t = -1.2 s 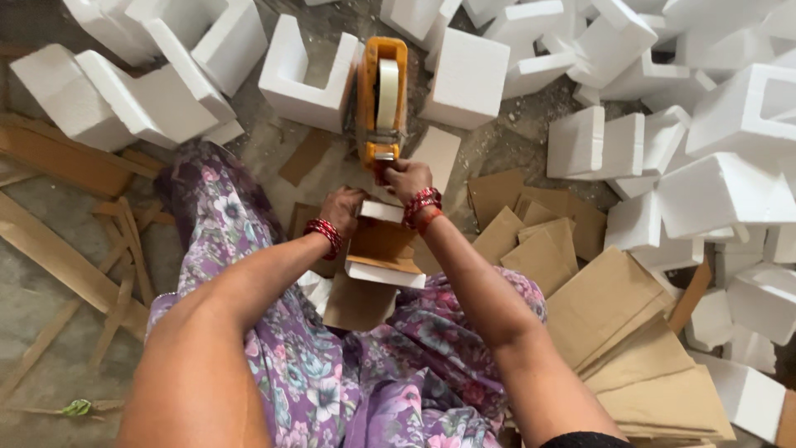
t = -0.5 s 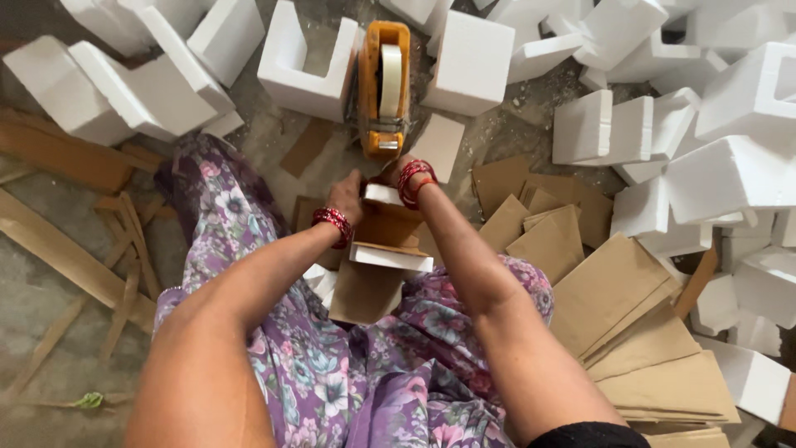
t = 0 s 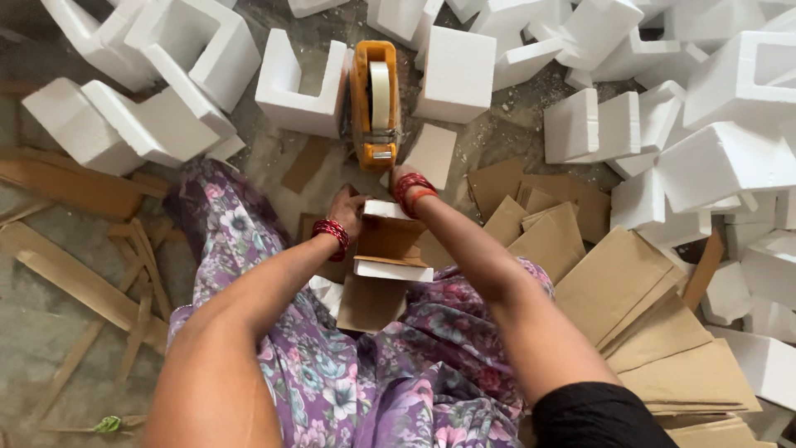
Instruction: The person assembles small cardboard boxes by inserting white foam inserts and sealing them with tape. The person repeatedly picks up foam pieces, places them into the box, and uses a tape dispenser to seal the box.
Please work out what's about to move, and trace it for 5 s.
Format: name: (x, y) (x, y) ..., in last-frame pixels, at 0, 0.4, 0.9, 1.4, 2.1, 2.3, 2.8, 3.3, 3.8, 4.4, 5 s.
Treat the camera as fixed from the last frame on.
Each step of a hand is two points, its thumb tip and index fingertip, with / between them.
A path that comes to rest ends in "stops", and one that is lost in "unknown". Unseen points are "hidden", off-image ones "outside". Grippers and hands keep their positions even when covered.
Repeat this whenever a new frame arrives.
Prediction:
U-shaped white foam insert with brown cardboard lining: (392, 240) (387, 233) (393, 229) (376, 224) (367, 225) (365, 223) (375, 227) (374, 225) (373, 226) (380, 228) (373, 224)
left hand: (365, 213)/(371, 201) (364, 226)/(358, 220) (364, 191)/(340, 190) (340, 214)/(358, 185) (341, 207)/(362, 183) (338, 206)/(358, 182) (351, 201)/(362, 184) (352, 201)/(364, 181) (365, 198)/(368, 181) (365, 205)/(374, 184) (365, 202)/(378, 181)
right hand: (390, 184)/(393, 181) (385, 213)/(395, 199) (408, 210)/(424, 201) (431, 196)/(434, 177) (388, 203)/(381, 159) (388, 203)/(380, 159) (399, 205)/(391, 194) (368, 221)/(358, 214) (354, 217)/(346, 212) (389, 204)/(385, 180) (412, 133)/(414, 142)

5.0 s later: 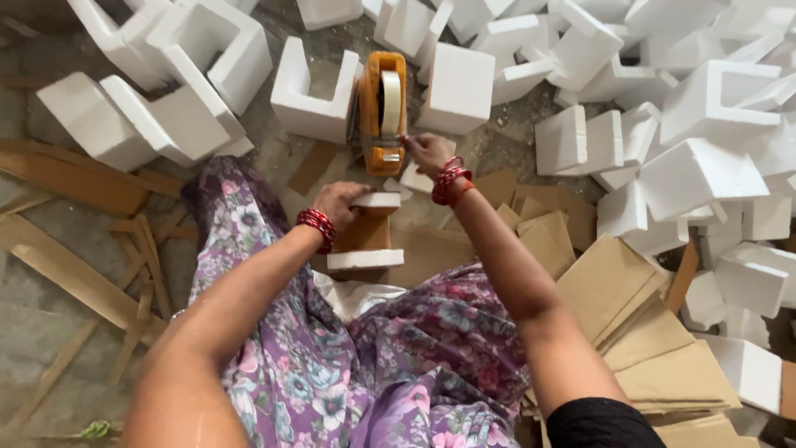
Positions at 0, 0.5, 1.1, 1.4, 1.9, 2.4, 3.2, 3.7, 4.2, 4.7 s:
U-shaped white foam insert with brown cardboard lining: (366, 230) (365, 233) (371, 238) (372, 239) (376, 243) (377, 241) (378, 246) (380, 247) (406, 243) (403, 244)
left hand: (358, 209)/(371, 188) (359, 208)/(372, 194) (360, 214)/(378, 196) (362, 217)/(378, 200) (359, 220)/(382, 204) (362, 220)/(384, 204) (365, 226)/(373, 210) (351, 226)/(363, 208) (388, 224)/(390, 203) (388, 222)/(389, 202)
right hand: (405, 142)/(407, 152) (405, 226)/(404, 230) (391, 236)/(396, 232) (388, 223)/(400, 221) (398, 166)/(394, 183) (389, 174)/(388, 177) (402, 214)/(402, 183) (388, 233)/(398, 209) (397, 146)/(399, 150) (389, 140)/(393, 150)

